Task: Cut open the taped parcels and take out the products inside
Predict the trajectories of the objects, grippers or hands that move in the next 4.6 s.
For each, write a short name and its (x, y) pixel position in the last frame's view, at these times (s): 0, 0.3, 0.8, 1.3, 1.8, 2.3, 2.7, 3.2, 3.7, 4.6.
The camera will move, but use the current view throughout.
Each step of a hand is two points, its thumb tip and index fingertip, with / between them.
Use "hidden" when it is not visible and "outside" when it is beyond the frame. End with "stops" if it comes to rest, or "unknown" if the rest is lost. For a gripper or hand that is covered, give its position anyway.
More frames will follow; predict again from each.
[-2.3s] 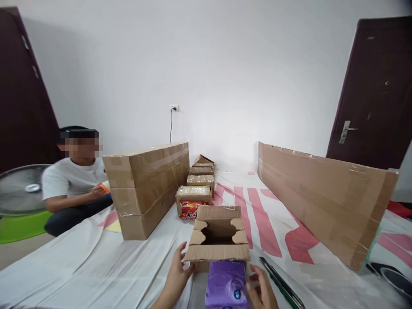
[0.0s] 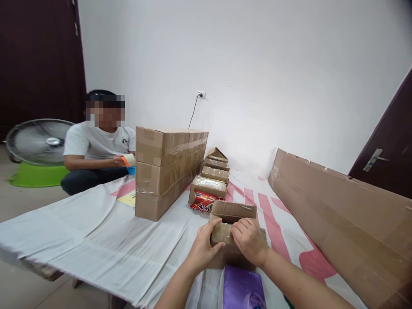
small taped cardboard box: (233, 233) (233, 233) (240, 235) (241, 234) (242, 234) (241, 234) (241, 233) (242, 234) stops
green utility knife: hidden hidden hidden (246, 250) (242, 252) (240, 247) (240, 247) (247, 244) (247, 249) (281, 303)
left hand: (221, 242)/(221, 220) (221, 240)/(224, 222) (225, 242)/(226, 222) (226, 247)/(228, 225) (223, 248)/(228, 224) (224, 248)/(228, 224) (225, 248)/(228, 224) (224, 249)/(228, 224) (224, 249)/(228, 224) (224, 243)/(225, 218)
right hand: (234, 231)/(232, 235) (252, 242)/(250, 237) unknown

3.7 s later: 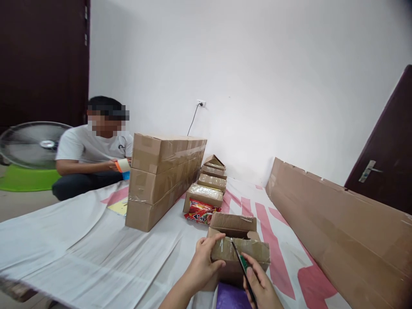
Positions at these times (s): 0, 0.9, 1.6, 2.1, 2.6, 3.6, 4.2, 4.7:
small taped cardboard box: (237, 247) (238, 250) (238, 247) (241, 251) (243, 252) hidden (245, 250) (243, 253)
green utility knife: (243, 264) outside hidden hidden outside stops
left hand: (218, 264)/(224, 235) (219, 257)/(220, 229) (219, 262)/(221, 230) (225, 270)/(227, 234) (228, 264)/(230, 234) unknown
right hand: (247, 265)/(240, 255) outside (230, 239)/(228, 244) (254, 244)/(253, 247) (259, 237)/(258, 243) outside outside outside

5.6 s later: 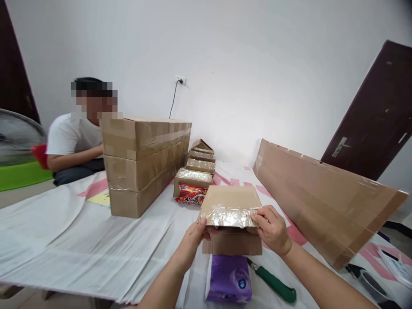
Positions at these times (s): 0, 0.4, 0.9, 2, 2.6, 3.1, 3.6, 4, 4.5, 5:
small taped cardboard box: (230, 218) (226, 225) (226, 222) (224, 214) (224, 218) (219, 222) (222, 226) (220, 227) (217, 226) (218, 230)
left hand: (206, 216)/(218, 220) (211, 221)/(214, 214) (213, 222)/(216, 216) (213, 227)/(219, 219) (213, 224)/(217, 218) (207, 223)/(212, 213) (209, 220)/(212, 213) (210, 229)/(210, 213) (212, 233)/(213, 217) (206, 227)/(209, 217)
right hand: (258, 218)/(250, 219) (261, 235)/(248, 229) (248, 232)/(246, 228) (235, 225)/(233, 221) (236, 228)/(234, 225) (234, 228)/(230, 225) (265, 266)/(261, 258) (245, 225)/(244, 221) (234, 228)/(235, 234) (238, 231)/(230, 231)

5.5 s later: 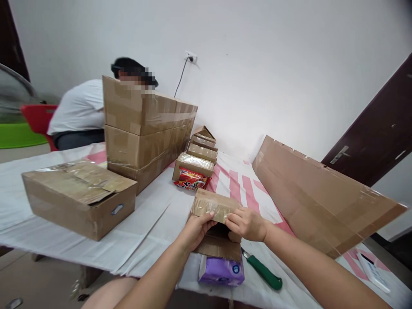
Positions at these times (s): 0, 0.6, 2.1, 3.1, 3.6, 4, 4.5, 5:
small taped cardboard box: (217, 222) (217, 221) (217, 218) (214, 214) (212, 214) (211, 215) (214, 218) (210, 219)
green utility knife: (262, 270) (254, 263) (226, 242) (226, 241) (226, 236) (230, 256) (234, 245) (225, 207)
left hand: (216, 213)/(213, 206) (214, 211)/(214, 208) (220, 215)/(220, 215) (219, 215)/(220, 216) (217, 217)/(221, 219) (218, 216)/(223, 222) (216, 215)/(215, 212) (215, 215)/(214, 208)
right hand: (228, 224)/(226, 228) (257, 266)/(246, 256) (225, 241)/(225, 228) (222, 245)/(220, 231) (222, 237)/(222, 224) (224, 229)/(222, 223) (226, 238)/(227, 222) (223, 209)/(221, 207)

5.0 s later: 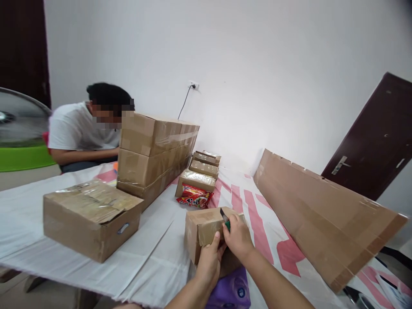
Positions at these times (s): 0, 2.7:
small taped cardboard box: (212, 235) (206, 223)
left hand: (218, 231)/(216, 224) (200, 215)/(193, 202)

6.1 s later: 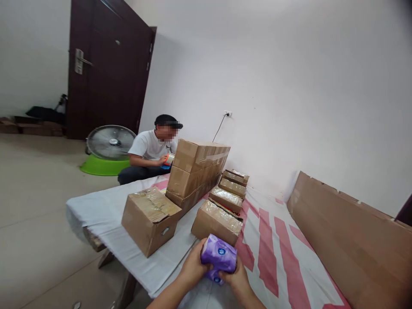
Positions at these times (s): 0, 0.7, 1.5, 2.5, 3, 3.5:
purple tissue pack: (219, 256) (211, 252) (205, 236) (211, 220) stops
taped cardboard box with oval side cutout: (151, 221) (151, 221) (151, 221) (151, 221) (151, 221) (168, 238)
left hand: (211, 265)/(212, 241) (193, 244)/(197, 245) (208, 253)/(205, 248) (210, 258)/(214, 252) (137, 186)/(128, 181) (147, 221)/(147, 221)

